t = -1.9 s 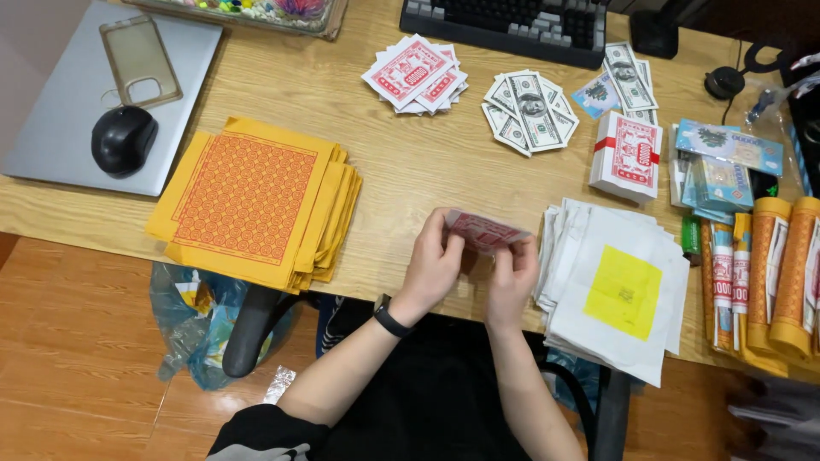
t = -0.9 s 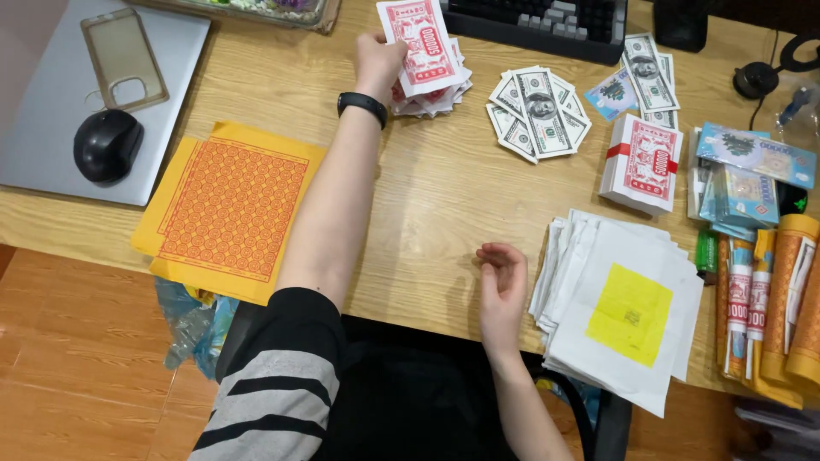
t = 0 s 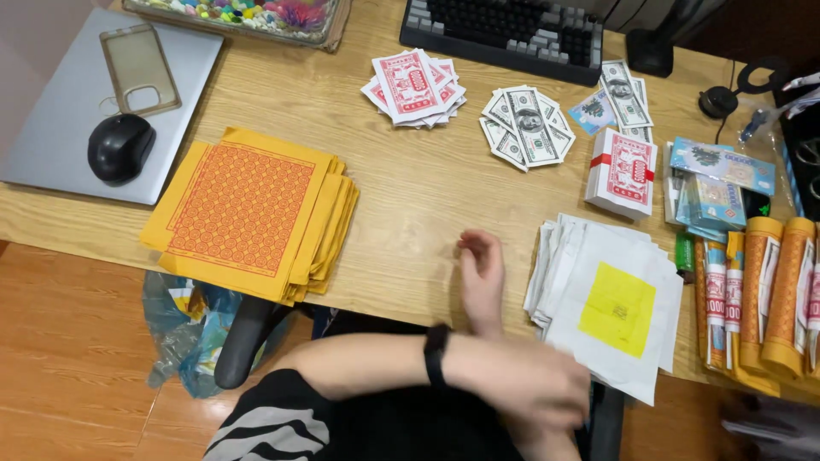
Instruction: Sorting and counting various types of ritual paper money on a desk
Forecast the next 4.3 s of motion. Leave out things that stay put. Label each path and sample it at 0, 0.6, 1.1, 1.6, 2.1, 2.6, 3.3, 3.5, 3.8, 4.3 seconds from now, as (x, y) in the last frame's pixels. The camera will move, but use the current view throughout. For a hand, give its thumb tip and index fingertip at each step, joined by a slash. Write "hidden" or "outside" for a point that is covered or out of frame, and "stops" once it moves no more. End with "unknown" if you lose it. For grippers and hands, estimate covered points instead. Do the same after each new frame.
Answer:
left hand: (578, 423)/(564, 416) outside/(579, 444) outside/(580, 454) outside (567, 454)/outside outside outside (581, 446)/(583, 448) (566, 437)/(566, 444) (561, 386)/(550, 386)
right hand: (467, 251)/(467, 236) (407, 220)/(405, 211) (479, 144)/(467, 157) (484, 140)/(473, 156) (481, 140)/(468, 154) (480, 141)/(466, 154) (479, 139)/(466, 153) (478, 140)/(464, 156) stops

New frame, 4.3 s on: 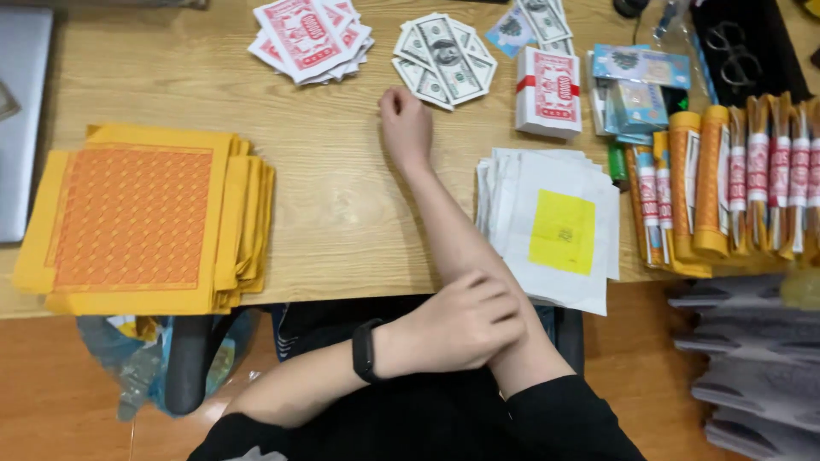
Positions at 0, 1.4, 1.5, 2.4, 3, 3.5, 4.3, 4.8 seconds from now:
thin stack of blue paper money: (641, 65) (482, 200) (451, 263) (476, 259) (452, 254) (453, 227) (437, 222) (413, 241)
clear plastic money sleeve: (641, 65) (482, 200) (451, 263) (476, 259) (452, 254) (453, 227) (437, 222) (413, 241)
crumpled clear plastic wrapper: (669, 22) (669, 22) (669, 22) (669, 22) (669, 22) (684, 16) outside (667, 26)
left hand: (515, 329)/(505, 331) (419, 223)/(387, 165) (437, 260)/(439, 219) (438, 269)/(436, 247) (429, 249)/(434, 241) (431, 231)/(437, 228) (414, 224)/(417, 219) (407, 254)/(390, 247)
right hand: (389, 93)/(382, 110) (499, 190)/(472, 179) (464, 257)/(448, 252) (500, 255)/(503, 238) (634, 101)/(622, 98) (664, 86)/(687, 53) (664, 32)/(667, 16) (479, 302)/(475, 232)

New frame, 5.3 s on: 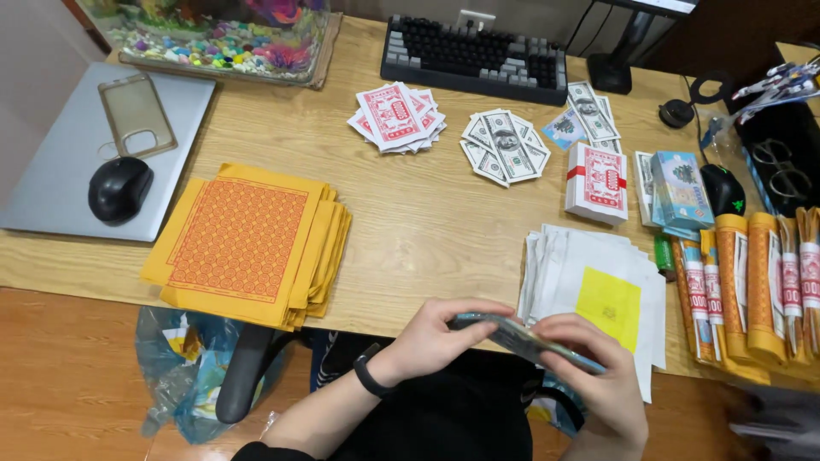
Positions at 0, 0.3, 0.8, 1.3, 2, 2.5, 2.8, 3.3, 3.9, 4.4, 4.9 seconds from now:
thin stack of blue paper money: (523, 339) (500, 315) (504, 291) (491, 292) (504, 355) (477, 342) (471, 343) (476, 330) (474, 332) (493, 339) (470, 350)
clear plastic money sleeve: (523, 339) (500, 315) (504, 291) (491, 292) (504, 355) (477, 342) (471, 343) (476, 330) (474, 332) (493, 339) (469, 350)
left hand: (495, 326)/(511, 313) (472, 282)/(478, 270) (446, 258)/(457, 248) (473, 287)/(476, 264) (486, 322)/(508, 308) (498, 305)/(504, 329) (498, 303)/(487, 325) (485, 308)/(497, 298) (485, 311)/(495, 303) (498, 328)/(506, 322) (504, 313)/(512, 335)
right hand: (543, 354)/(538, 341) (522, 321)/(534, 315) (544, 298)/(539, 296) (541, 307)/(542, 295) (521, 310)/(520, 290) (512, 299)/(518, 292) (510, 293)/(507, 283) (492, 293)/(494, 283) (492, 296)/(490, 293) (550, 288)/(552, 282) (520, 304)/(514, 296)

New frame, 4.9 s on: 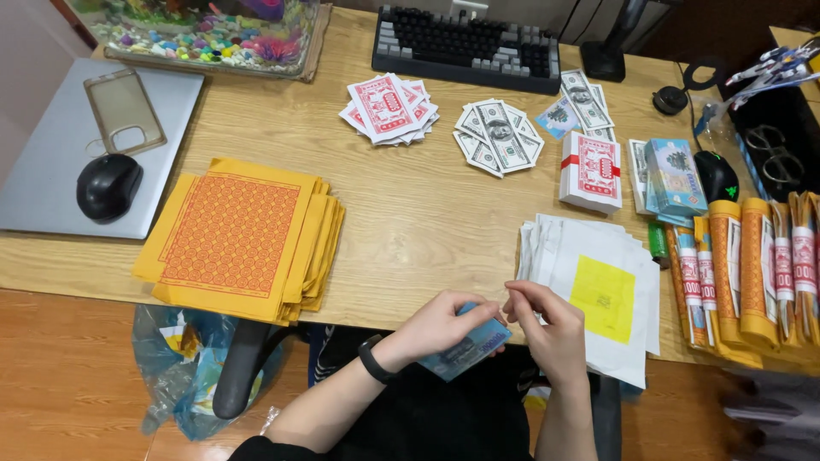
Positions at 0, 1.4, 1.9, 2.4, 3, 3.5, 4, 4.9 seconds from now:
thin stack of blue paper money: (465, 343) (470, 346) (464, 342) (460, 340) (467, 331) (466, 332) (466, 330) (468, 322)
clear plastic money sleeve: (465, 343) (470, 347) (464, 342) (460, 340) (467, 331) (466, 332) (466, 330) (468, 322)
left hand: (499, 306)/(507, 327) (504, 328)/(520, 328) (504, 334)/(519, 327) (498, 334)/(487, 342) (490, 341)/(493, 327) (488, 342)/(483, 335) (489, 341)/(485, 333) (485, 334)/(485, 330)
right hand: (515, 296)/(509, 289) (516, 295)/(523, 283) (520, 294)/(528, 289) (508, 301)/(491, 301) (488, 322)/(485, 314) (484, 325)/(482, 319) (483, 324)/(482, 319) (482, 318)/(480, 315)

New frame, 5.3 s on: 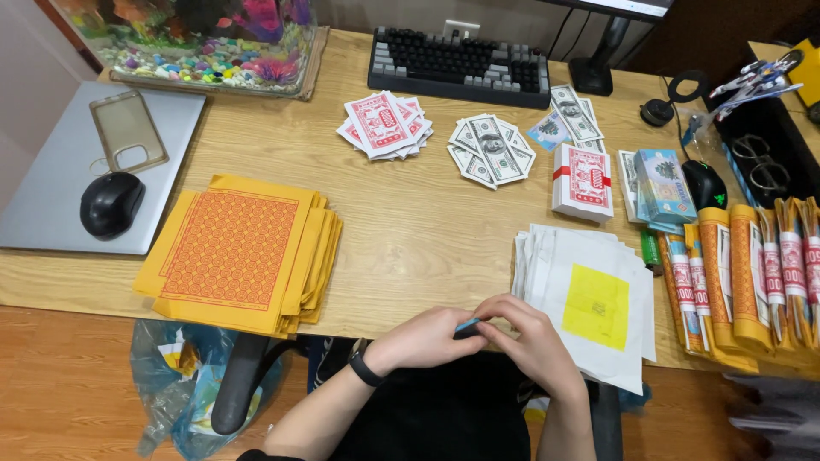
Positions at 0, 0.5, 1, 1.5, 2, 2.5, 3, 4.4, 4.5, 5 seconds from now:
thin stack of blue paper money: (466, 330) (466, 331) (468, 329) (479, 320) (480, 318) (481, 318) (515, 307) (510, 304) (504, 316) (473, 285)
clear plastic money sleeve: (466, 330) (466, 331) (468, 329) (470, 325) (471, 323) (471, 323) (470, 322) (245, 135) stops
left hand: (483, 341)/(481, 341) (485, 342)/(481, 342) (488, 342)/(480, 341) (487, 339)/(479, 339) (486, 338)/(479, 339) (485, 337)/(481, 339) (479, 335)/(483, 328) (508, 343)/(527, 320) (525, 323)/(533, 337) (494, 290)/(485, 295)
right hand: (478, 326)/(477, 324) (479, 326)/(478, 324) (489, 324)/(487, 320) (502, 315)/(503, 309) (502, 314)/(501, 306) (498, 317)/(500, 307) (548, 303)/(556, 293) (530, 290)/(536, 278) (527, 288)/(532, 278) (481, 288)/(493, 264)

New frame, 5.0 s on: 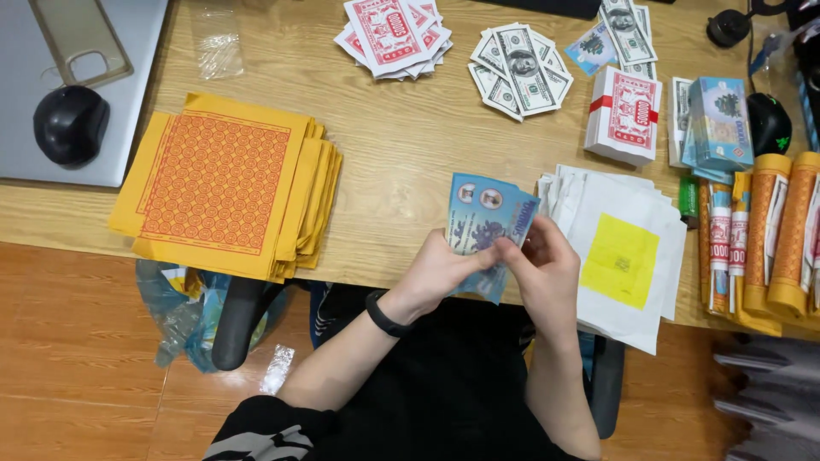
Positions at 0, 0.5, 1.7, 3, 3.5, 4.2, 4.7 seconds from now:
thin stack of blue paper money: (487, 237) (493, 244) (487, 242) (478, 230) (522, 268) (485, 276) (477, 261)
left hand: (512, 246)/(500, 249) (487, 219)/(478, 233) (495, 240)/(487, 224) (477, 256)/(488, 215) (503, 330)/(512, 241) (504, 276)/(524, 274) (495, 247)/(509, 222)
right hand: (495, 239)/(512, 213) (533, 238)/(537, 245) (503, 243)/(518, 221) (450, 240)/(475, 186) (532, 252)/(548, 237) (724, 174)/(707, 169) (693, 180)/(706, 184)

